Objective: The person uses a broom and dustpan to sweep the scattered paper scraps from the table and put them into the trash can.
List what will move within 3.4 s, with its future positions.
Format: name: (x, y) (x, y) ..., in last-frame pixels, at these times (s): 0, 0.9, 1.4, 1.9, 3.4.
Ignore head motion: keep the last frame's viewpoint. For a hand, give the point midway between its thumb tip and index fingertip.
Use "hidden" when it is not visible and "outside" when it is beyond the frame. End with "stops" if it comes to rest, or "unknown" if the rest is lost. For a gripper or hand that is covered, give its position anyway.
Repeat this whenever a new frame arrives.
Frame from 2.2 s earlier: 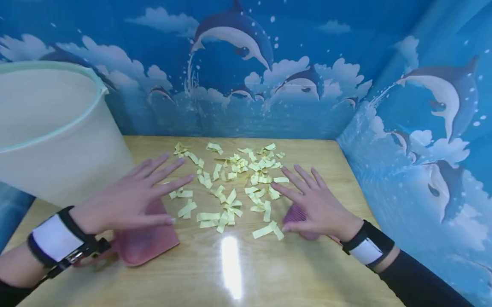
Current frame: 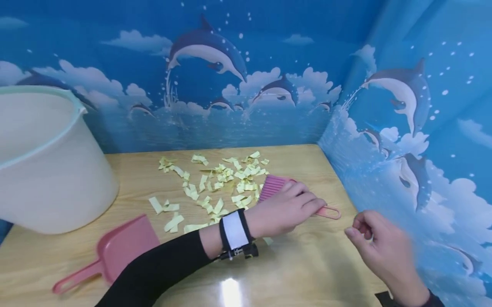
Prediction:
small pink hand broom: (286, 192) (249, 212) (232, 212) (146, 189) (173, 214)
pink dustpan: (125, 248) (125, 248) (123, 248) (114, 253) (145, 242)
left hand: (319, 210) (141, 216) (74, 264) (68, 266) (113, 249)
right hand: (346, 228) (277, 208) (257, 207) (159, 195) (181, 217)

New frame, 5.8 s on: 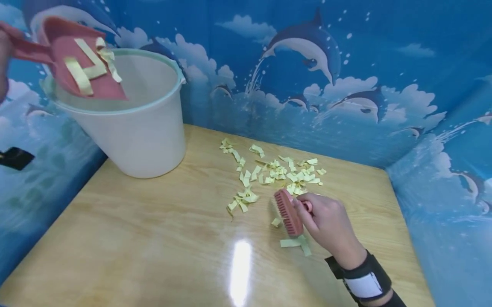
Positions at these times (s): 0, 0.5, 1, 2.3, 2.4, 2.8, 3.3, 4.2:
small pink hand broom: (291, 212) (285, 207) (253, 183) (224, 200) (218, 201) (222, 199) (237, 205) (260, 204)
pink dustpan: hidden hidden (162, 186) (201, 225) (203, 225) (205, 224) (206, 224) (198, 216)
right hand: (297, 204) (288, 198) (256, 190) (223, 202) (217, 204) (222, 199) (235, 204) (268, 194)

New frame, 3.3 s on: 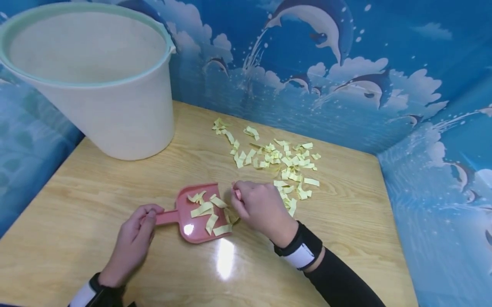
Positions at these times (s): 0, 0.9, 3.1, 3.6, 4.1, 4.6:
small pink hand broom: (236, 195) (262, 195) (226, 228) (281, 227) (278, 206) (280, 213)
pink dustpan: (200, 213) (192, 205) hidden (177, 169) (199, 195) (205, 201)
left hand: (157, 210) (143, 204) unknown
right hand: (234, 194) (271, 184) (235, 212) (293, 210) (292, 193) (296, 197)

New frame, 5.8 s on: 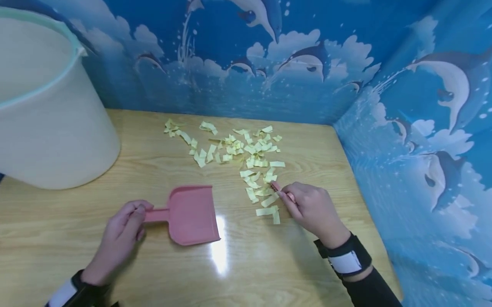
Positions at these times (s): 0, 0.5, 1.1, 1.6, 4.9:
small pink hand broom: (281, 191) (249, 205) (274, 220) (237, 220) (238, 181)
pink dustpan: (190, 216) (196, 217) (194, 219) (197, 220) (93, 169)
yellow paper scraps: (244, 156) (237, 155) (236, 157) (236, 155) (233, 150)
left hand: (145, 207) (153, 207) (151, 209) (153, 212) outside
right hand: (282, 196) (248, 209) (278, 207) (235, 207) (241, 192)

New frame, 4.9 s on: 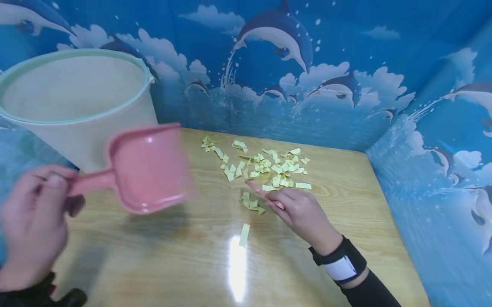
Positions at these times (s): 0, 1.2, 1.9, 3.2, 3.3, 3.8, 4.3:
small pink hand broom: (263, 193) (288, 200) (280, 199) (237, 219) (239, 218) (268, 207) (251, 231)
pink dustpan: (148, 169) (201, 235) (205, 234) (208, 240) (209, 238) (213, 232) (199, 237)
left hand: (76, 178) (160, 226) (164, 225) (170, 231) (169, 230) (169, 225) (157, 231)
right hand: (265, 203) (309, 188) (311, 195) (244, 213) (249, 212) (284, 201) (257, 217)

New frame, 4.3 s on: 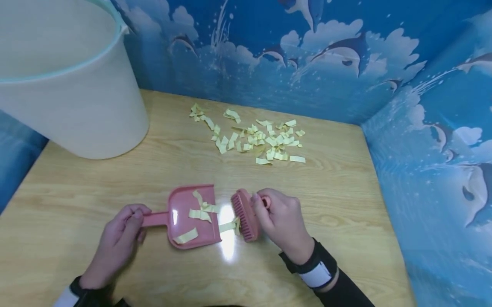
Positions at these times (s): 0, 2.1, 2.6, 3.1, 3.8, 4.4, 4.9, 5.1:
small pink hand broom: (248, 213) (246, 226) (247, 184) (288, 150) (289, 171) (277, 189) (266, 161) (260, 173)
pink dustpan: (191, 217) hidden hidden (157, 167) (201, 205) (204, 209) (207, 208) (209, 207)
right hand: (255, 199) (264, 214) (254, 199) (291, 161) (292, 185) (284, 197) (271, 171) (265, 185)

